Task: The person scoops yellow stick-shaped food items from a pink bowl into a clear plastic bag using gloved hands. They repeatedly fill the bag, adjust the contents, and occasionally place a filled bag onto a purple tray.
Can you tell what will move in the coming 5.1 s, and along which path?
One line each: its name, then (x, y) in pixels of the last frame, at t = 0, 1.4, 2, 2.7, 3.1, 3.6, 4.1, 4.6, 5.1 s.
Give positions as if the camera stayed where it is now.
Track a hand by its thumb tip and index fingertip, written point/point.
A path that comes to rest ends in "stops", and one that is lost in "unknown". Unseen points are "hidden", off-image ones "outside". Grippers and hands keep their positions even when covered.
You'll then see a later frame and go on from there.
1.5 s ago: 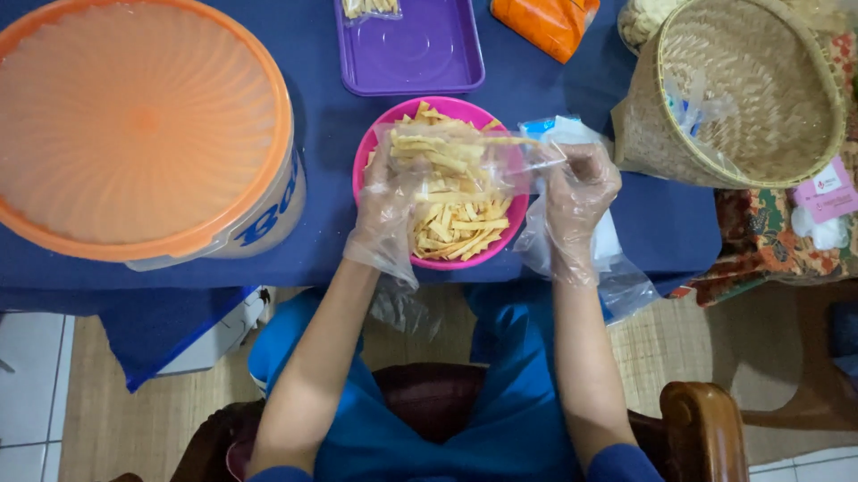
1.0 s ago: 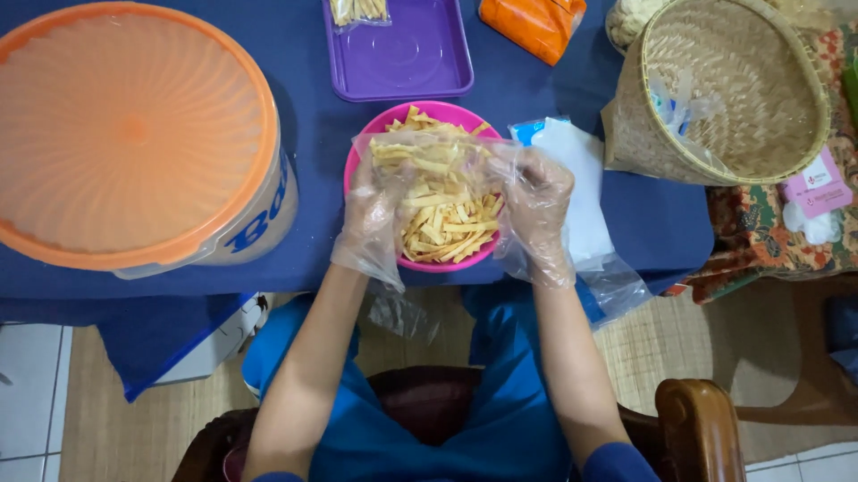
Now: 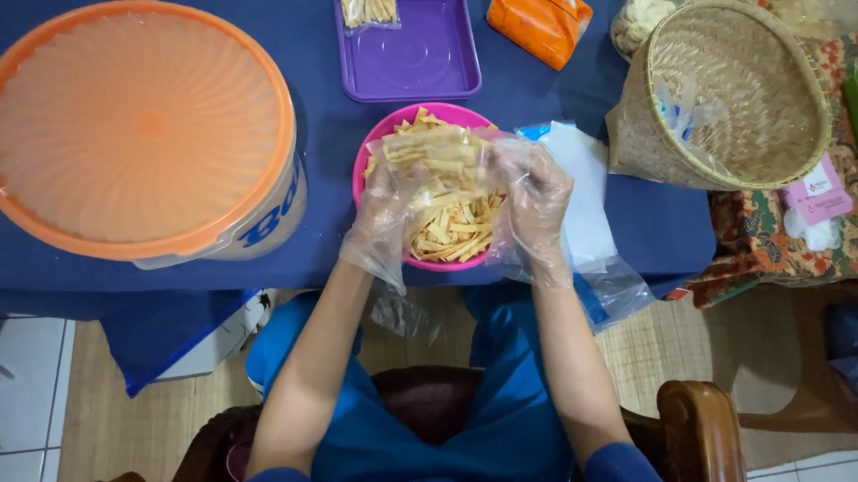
clear plastic bag of yellow sticks: (436, 155) (425, 155) (426, 162) (433, 157) (389, 132) (398, 129) (395, 135) (429, 157) (437, 160)
yellow snack stick: hidden hidden hidden hidden hidden hidden hidden (558, 159) (519, 180)
left hand: (439, 201)/(399, 133) (429, 181)/(422, 149) (427, 167)/(407, 132) (425, 183)/(400, 141) (371, 143)/(365, 138) (366, 142)/(356, 137) (367, 144)/(356, 141) (421, 164)/(393, 137) (437, 177)/(414, 136)
right hand: (492, 160)/(495, 163) (457, 176)/(458, 154) (512, 159)/(505, 157) (516, 172)/(520, 166) (516, 161)/(518, 145) (474, 184)/(470, 174) (473, 171)/(474, 168) (575, 160)/(595, 169) (533, 162)/(561, 181)

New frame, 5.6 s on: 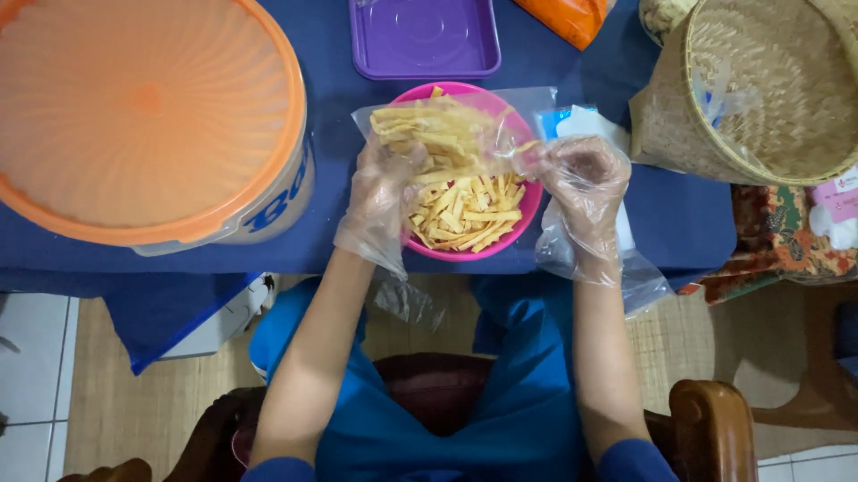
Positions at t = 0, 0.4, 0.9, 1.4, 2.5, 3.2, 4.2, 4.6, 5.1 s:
clear plastic bag of yellow sticks: (442, 134) (435, 130) (436, 130) (441, 137) (460, 162) (459, 157) (452, 151) (449, 149) (444, 152)
yellow snack stick: (521, 149) (529, 151) (524, 144) (543, 142) (511, 150) (491, 140) hidden hidden hidden
left hand: (444, 143)/(413, 102) (432, 133)/(404, 98) (435, 138)/(400, 104) (438, 146)/(407, 108) (464, 182)/(423, 124) (463, 174)/(427, 121) (460, 160)/(429, 123) (445, 155)/(417, 132) (450, 160)/(427, 118)
right hand: (529, 161)/(559, 159) (527, 157)/(553, 145) (520, 150)/(542, 120) (547, 149)/(563, 133) (521, 157)/(532, 151) (514, 159)/(528, 152) (495, 185)/(517, 146) (494, 179)/(516, 147) (498, 178)/(516, 154)

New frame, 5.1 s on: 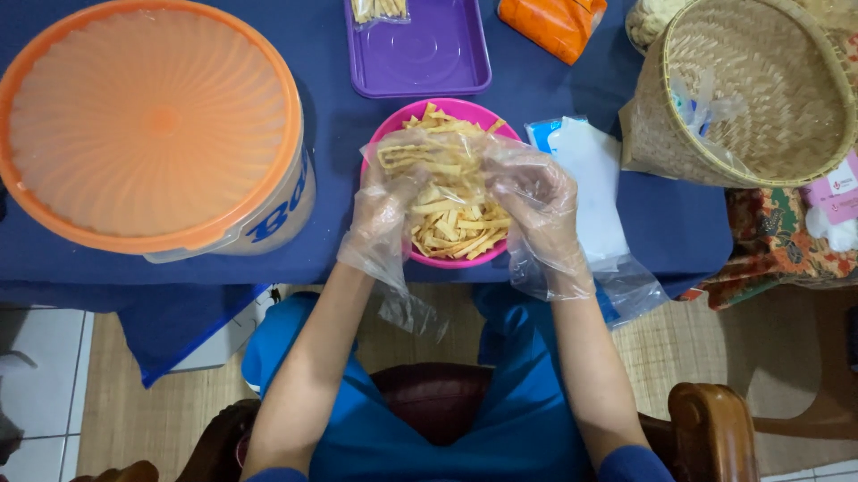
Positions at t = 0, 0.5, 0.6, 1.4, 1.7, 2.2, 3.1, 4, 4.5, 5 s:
left hand: (438, 170)/(416, 132) (438, 158)/(412, 139) (439, 164)/(413, 139) (431, 171)/(407, 144) (430, 176)/(409, 140) (424, 171)/(418, 146) (450, 181)/(427, 138) (443, 180)/(416, 140) (439, 184)/(414, 147) (418, 171)/(413, 161)
right hand: (485, 187)/(501, 163) (482, 189)/(498, 172) (482, 189)/(498, 170) (482, 192)/(493, 154) (482, 189)/(487, 163) (485, 183)/(483, 167) (505, 177)/(495, 165) (505, 192)/(492, 173) (491, 199)/(483, 166) (485, 201)/(480, 155)

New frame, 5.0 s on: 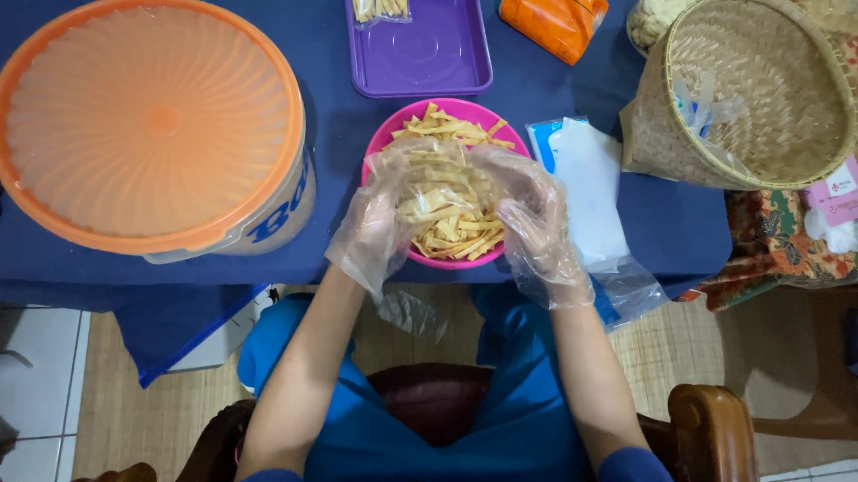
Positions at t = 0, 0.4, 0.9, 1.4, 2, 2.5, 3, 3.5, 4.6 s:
clear plastic bag of yellow sticks: (434, 179) (430, 178) (436, 178) (431, 174) (427, 176) (422, 178) (422, 173) (432, 173) (481, 183)
left hand: (419, 172)/(414, 161) (424, 162)/(420, 153) (411, 170)/(413, 162) (429, 172)/(414, 147) (430, 171)/(400, 143) (421, 172)/(400, 144) (423, 175)/(397, 144) (414, 158)/(399, 137) (453, 204)/(451, 168)
right hand: (488, 203)/(482, 156) (490, 207)/(494, 158) (485, 225)/(499, 156) (486, 204)/(507, 155) (473, 214)/(492, 170) (463, 217)/(481, 168) (483, 187)/(505, 163) (522, 168)/(535, 164) (532, 105)/(518, 117)

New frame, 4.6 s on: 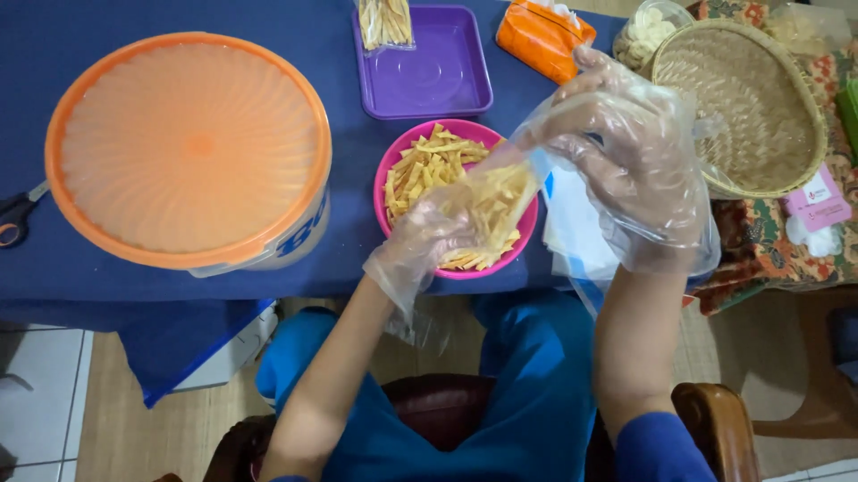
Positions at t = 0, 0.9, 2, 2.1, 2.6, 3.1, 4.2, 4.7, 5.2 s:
clear plastic bag of yellow sticks: (493, 198) (472, 149) (456, 160) (452, 158) (446, 163) (448, 171) (474, 191) (470, 185) (458, 189)
left hand: (463, 218)/(459, 184) (448, 181)/(435, 170) (466, 199)/(443, 158) (466, 201)/(443, 164) (458, 179)/(440, 161) (444, 172)/(433, 144) (506, 220)/(496, 159) (490, 192)/(473, 142) (476, 200)/(459, 159)
right hand: (549, 132)/(534, 141) (467, 187)/(482, 161) (444, 203)/(468, 189) (447, 207)/(469, 190) (458, 204)/(466, 178) (442, 222)/(453, 180) (475, 229)/(493, 181) (467, 222)/(510, 149) (459, 231)/(486, 176)

